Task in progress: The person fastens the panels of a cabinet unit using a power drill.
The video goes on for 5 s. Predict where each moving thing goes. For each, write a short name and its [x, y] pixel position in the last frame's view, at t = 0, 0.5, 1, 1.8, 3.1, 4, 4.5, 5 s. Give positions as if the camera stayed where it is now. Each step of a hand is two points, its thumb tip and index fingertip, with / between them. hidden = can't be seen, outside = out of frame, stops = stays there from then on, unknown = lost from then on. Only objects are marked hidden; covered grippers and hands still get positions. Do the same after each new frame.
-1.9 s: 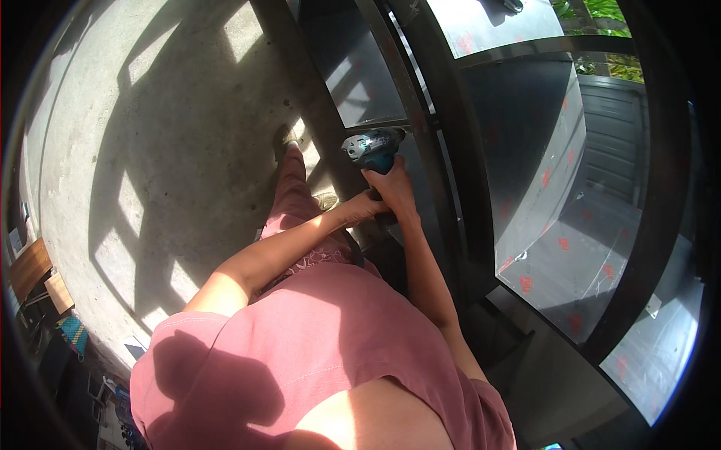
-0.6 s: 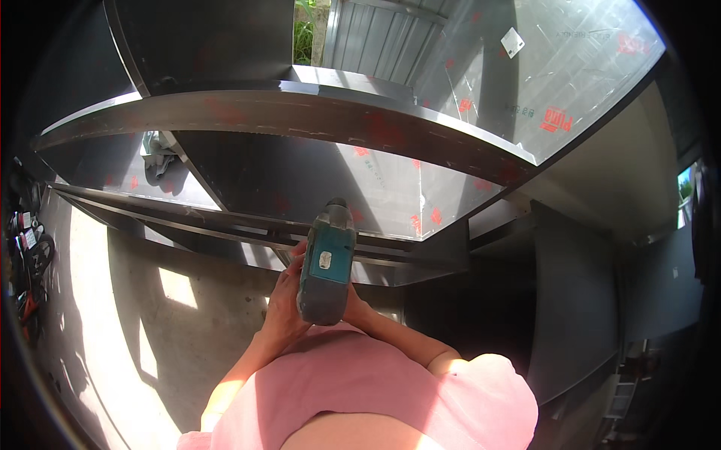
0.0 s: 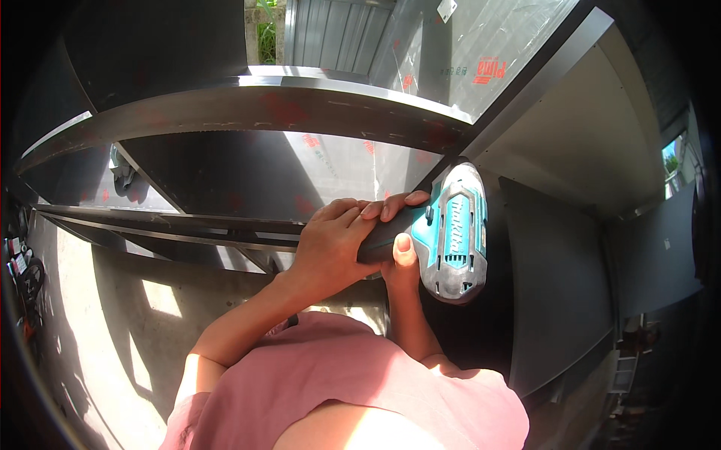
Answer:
teal cordless power drill: [437, 234] [421, 248] [434, 291] [494, 182] [566, 121] [623, 120] [628, 132] [639, 144]
left hand: [378, 259]/[380, 214] [371, 262]/[370, 218] [393, 307]/[408, 271] [476, 202]/[467, 186] [536, 134]/[536, 119] [584, 137]/[595, 108] [518, 185]/[514, 170] [565, 120]/[568, 102]
right hand: [395, 244]/[408, 197] [390, 265]/[407, 211] [414, 284]/[427, 265] [488, 175]/[482, 169] [563, 116]/[555, 100] [618, 114]/[616, 99] [627, 127]/[624, 117] [640, 138]/[636, 134]

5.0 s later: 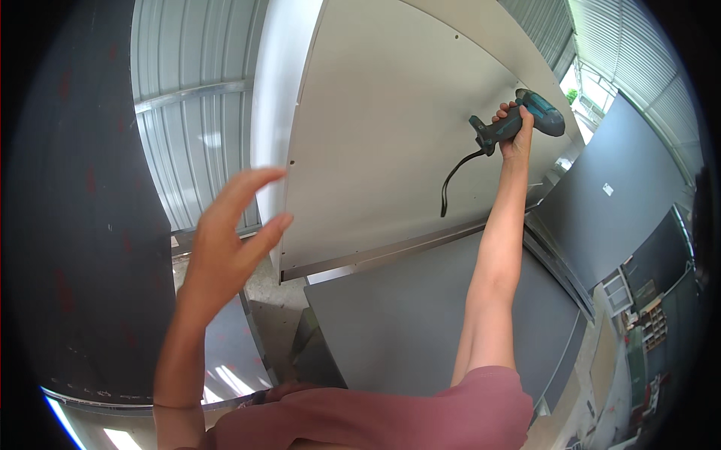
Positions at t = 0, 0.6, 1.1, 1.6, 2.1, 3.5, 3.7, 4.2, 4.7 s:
teal cordless power drill: [523, 117] [545, 134] [534, 164] [503, 202] [481, 227] [396, 266] [378, 267] outside hidden
left hand: [281, 218]/[281, 170] [248, 131]/[254, 97] [222, 168]/[231, 139] [188, 216]/[202, 195] [211, 257]/[223, 241] [230, 385]/[222, 371] [214, 436]/[201, 421] unknown
right hand: [522, 106]/[513, 103] [546, 121]/[537, 122] [534, 152]/[526, 153] [503, 189]/[497, 192] [481, 216]/[474, 219] [392, 254]/[379, 262] [377, 257]/[362, 264] outside unknown

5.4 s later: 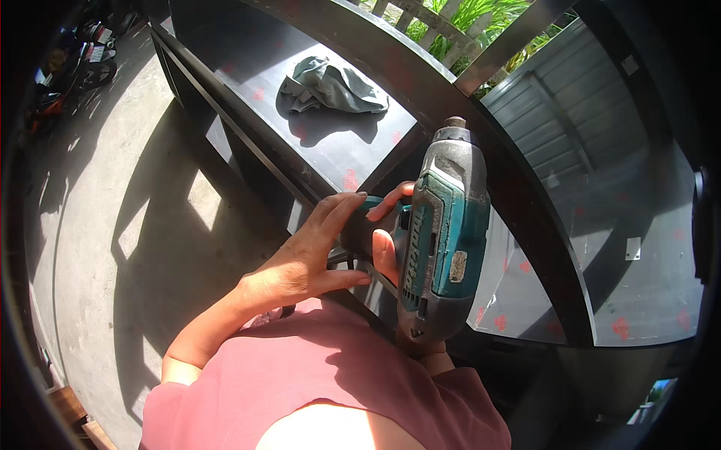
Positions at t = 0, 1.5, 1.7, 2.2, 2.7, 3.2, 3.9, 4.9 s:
teal cordless power drill: [428, 238] [166, 131] [149, 78] [152, 15] [163, 41] [175, 62] [175, 52] [208, 59]
left hand: [361, 279]/[365, 195] [163, 172]/[167, 130] [146, 119]/[147, 84] [141, 26]/[147, 15] [158, 50]/[165, 43] [162, 84]/[168, 75] [156, 73]/[164, 73] [170, 73]/[181, 81]
right hand: [370, 236]/[400, 188] [141, 140]/[152, 116] [126, 94]/[136, 70] [135, 34]/[146, 21] [149, 41]/[157, 41] [157, 63]/[166, 63] [158, 52]/[167, 55] [201, 51]/[206, 60]

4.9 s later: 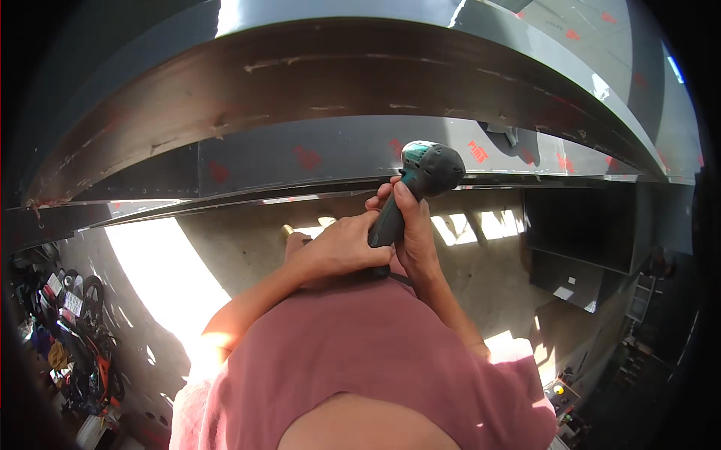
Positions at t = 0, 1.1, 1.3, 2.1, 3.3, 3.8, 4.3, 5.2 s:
teal cordless power drill: [417, 180] [519, 209] [546, 192] [577, 194] [291, 244] [211, 255] [130, 215] [67, 228]
left hand: [386, 253]/[379, 234] [476, 257]/[467, 244] [514, 236]/[504, 229] [558, 230]/[550, 223] [346, 286]/[327, 257] [257, 297]/[242, 279] [152, 275]/[154, 252] [80, 261]/[88, 251]
right hand: [400, 184]/[390, 179] [508, 208]/[498, 199] [538, 190]/[525, 184] [574, 193]/[560, 190] [292, 271]/[294, 260] [211, 272]/[215, 257] [124, 227]/[135, 227] [64, 246]/[72, 241]

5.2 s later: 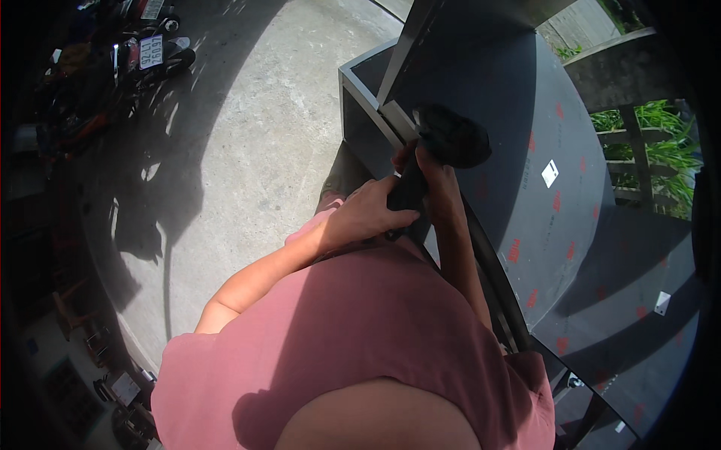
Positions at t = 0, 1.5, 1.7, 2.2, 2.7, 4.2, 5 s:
teal cordless power drill: [442, 144] [358, 184] [383, 212] [401, 268] [452, 337] [491, 371] [494, 368]
left hand: [414, 217]/[404, 194] [364, 234]/[365, 238] [389, 259]/[389, 263] [389, 310]/[388, 303] [422, 330]/[434, 312] [482, 360]/[493, 352] [483, 368]/[493, 354]
right hand: [418, 155]/[406, 149] [351, 198]/[375, 188] [377, 223]/[399, 214] [393, 285]/[414, 275] [453, 337]/[455, 322] [496, 370]/[500, 360] [498, 368]/[499, 358]

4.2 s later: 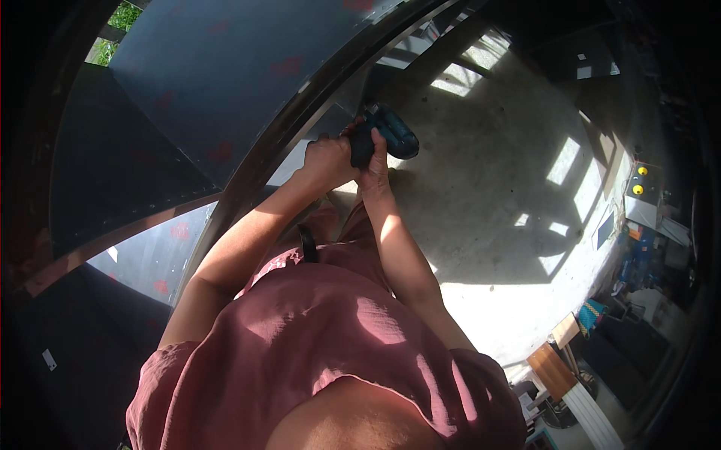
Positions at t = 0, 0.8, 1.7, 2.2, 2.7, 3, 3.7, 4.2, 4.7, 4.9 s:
teal cordless power drill: [382, 134] [395, 105] [461, 82] [468, 42] [504, 32] [510, 16] [508, 2] outside [536, 23] [542, 16]
left hand: [353, 169]/[341, 146] [383, 143]/[362, 125] [448, 110]/[426, 85] [464, 63]/[440, 48] [493, 44]/[475, 33] [502, 26]/[487, 17] [506, 13]/[492, 3] [513, 17]/[496, 3] [538, 37]/[519, 24] [543, 28]/[527, 16]
right hand: [375, 130]/[360, 120] [390, 102]/[374, 102] [457, 78]/[443, 74] [465, 38]/[453, 37] [500, 25]/[485, 22] [508, 12]/[494, 7] [506, 1]/outside outside [536, 19]/[524, 17] [542, 14]/[531, 12]

